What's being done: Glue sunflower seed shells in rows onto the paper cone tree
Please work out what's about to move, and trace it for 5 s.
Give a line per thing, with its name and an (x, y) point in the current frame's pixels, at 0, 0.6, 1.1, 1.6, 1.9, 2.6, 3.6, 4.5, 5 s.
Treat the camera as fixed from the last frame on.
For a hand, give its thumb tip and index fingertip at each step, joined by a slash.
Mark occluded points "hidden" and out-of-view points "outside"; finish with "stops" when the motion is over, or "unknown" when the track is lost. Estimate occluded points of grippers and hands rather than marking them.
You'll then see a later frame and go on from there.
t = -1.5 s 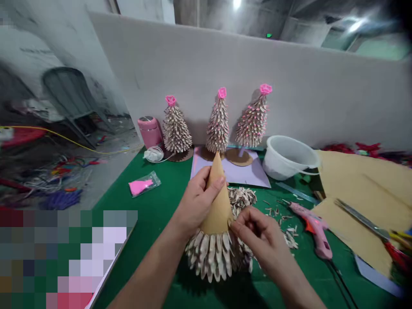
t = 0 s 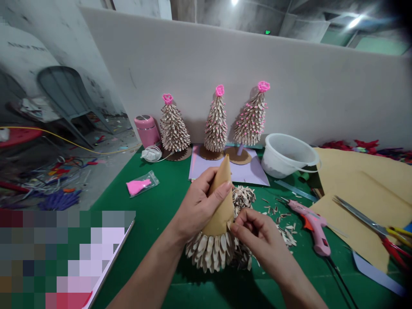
paper cone tree with seed shells: (217, 221) (217, 231) (220, 237) (220, 237) (220, 237) (219, 236) (187, 213) (216, 233) (230, 243)
sunflower seed shell: (229, 225) (232, 230) (233, 234) (232, 236) (232, 235) (231, 235) (188, 211) (225, 241) (241, 260)
sunflower seed shell: hidden hidden hidden hidden hidden hidden hidden (259, 213) (265, 197)
left hand: (232, 184)/(232, 178) (221, 174)/(224, 173) (227, 177)/(229, 177) (227, 178)/(229, 178) (226, 179)/(229, 178) (227, 179)/(229, 177) (177, 157)/(187, 154) (217, 173)/(223, 170) (235, 186)/(240, 186)
right hand: (231, 225)/(239, 236) (248, 247)/(242, 233) (242, 247)/(232, 247) (241, 244)/(232, 244) (241, 245)/(230, 245) (238, 245)/(228, 243) (251, 226)/(246, 224) (265, 213)/(259, 212) (268, 195)/(266, 194)

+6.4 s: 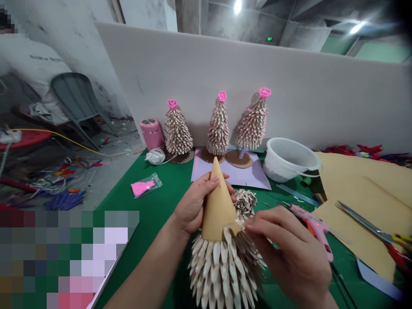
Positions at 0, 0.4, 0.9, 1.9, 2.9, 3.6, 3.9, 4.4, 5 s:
sunflower seed shell: (240, 223) (233, 227) (232, 230) (234, 232) stops
right hand: (252, 232)/(245, 230) (248, 238)/(239, 235) (245, 239)/(236, 237) (246, 242)/(237, 244) stops

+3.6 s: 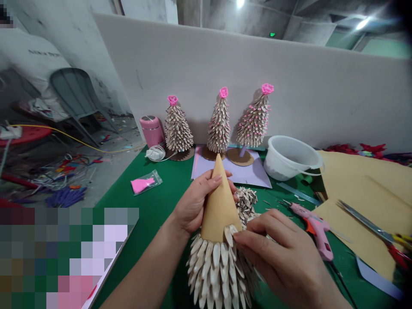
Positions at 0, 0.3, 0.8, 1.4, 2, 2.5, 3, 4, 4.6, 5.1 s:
paper cone tree with seed shells: (220, 233) (220, 234) (220, 233) (220, 234) (222, 234) (206, 232) (208, 227) stops
sunflower seed shell: (229, 236) (229, 236) (228, 236) (228, 237) (225, 239) (196, 239) stops
sunflower seed shell: (234, 230) (234, 231) (233, 231) (234, 231) (233, 236) (206, 237) (202, 246) (204, 243) stops
left hand: (223, 176)/(229, 175) (223, 176)/(229, 175) (224, 176)/(229, 175) (224, 177)/(229, 175) (221, 177)/(229, 174) (198, 168)/(213, 164) stops
right hand: (245, 240)/(235, 242) (244, 239)/(236, 243) (245, 241)/(235, 243) (244, 239)/(235, 243) (300, 238)/(298, 229) (275, 212)/(274, 208) (258, 217)/(254, 216) (250, 222)/(249, 225) (266, 212)/(261, 208) (249, 217)/(244, 215)

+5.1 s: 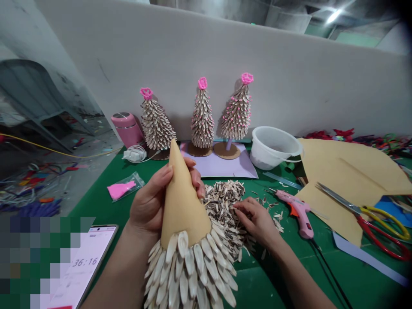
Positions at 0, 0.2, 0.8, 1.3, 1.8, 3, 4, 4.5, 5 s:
paper cone tree with seed shells: (186, 230) (184, 229) (187, 227) (188, 228) (188, 227) (188, 230) (192, 230) (191, 230) (195, 233)
sunflower seed shell: (172, 247) (171, 245) (175, 243) (181, 237) (187, 241) (186, 244) (188, 246) (183, 240) (190, 241)
sunflower seed shell: (183, 244) (182, 243) (186, 240) (191, 234) (196, 237) (196, 240) (198, 242) (194, 236) (200, 237)
sunflower seed shell: hidden hidden (239, 196) (237, 200) (205, 230) (202, 235) (226, 202) (245, 207) hidden
left hand: (173, 169)/(192, 164) (172, 169)/(190, 164) (174, 170)/(193, 164) (179, 169)/(195, 165) (183, 169)/(196, 167) (184, 171)/(199, 168) (188, 172)/(201, 169) (180, 169)/(196, 164) (188, 171)/(201, 166)
right hand: (237, 210)/(232, 208) (229, 208)/(225, 202) (241, 193)/(239, 194) (239, 208)/(239, 197) (221, 248)/(203, 243) (217, 252)/(201, 250) (235, 209)/(232, 204) (252, 217)/(247, 210) (295, 216)/(302, 215)

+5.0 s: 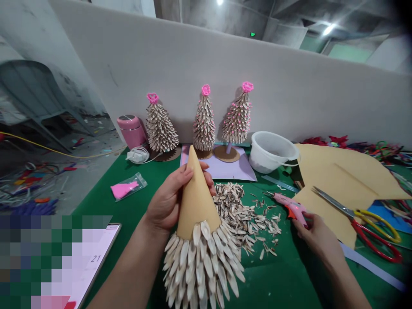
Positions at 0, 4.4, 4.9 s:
sunflower seed shell: (196, 234) (190, 243) (187, 237)
sunflower seed shell: (205, 231) (199, 242) (195, 235)

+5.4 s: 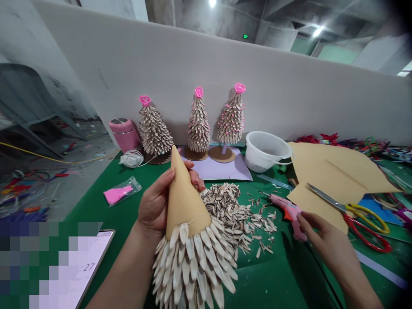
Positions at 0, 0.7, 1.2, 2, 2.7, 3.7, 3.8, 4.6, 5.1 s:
paper cone tree with seed shells: (189, 228) (182, 226) (184, 225) (185, 224) (187, 222) (206, 225) (213, 232) (207, 238) (202, 244)
sunflower seed shell: (175, 237) (165, 236) (170, 234) (171, 234) (172, 230) (198, 236) (207, 245) (205, 239) (201, 241)
sunflower seed shell: (184, 233) (174, 233) (179, 231) (180, 230) (180, 227) (207, 234) (216, 242) hidden hidden
sunflower seed shell: hidden hidden hidden hidden hidden (221, 196) (227, 195) (253, 224) (244, 234)
left hand: (176, 170)/(192, 166) (166, 168)/(182, 162) (170, 169)/(186, 164) (171, 169)/(187, 164) (173, 169)/(188, 164) (196, 175)/(209, 172) (205, 179)/(218, 176) (197, 180)/(209, 176) (194, 182)/(207, 178)
right hand: (293, 218)/(295, 216) (229, 216)/(228, 214) (229, 214)/(228, 212) (231, 201)/(229, 193) (237, 201)/(235, 196) (225, 200)/(219, 201) (228, 202)/(222, 205) (258, 228)/(253, 217) (252, 245)/(248, 236)

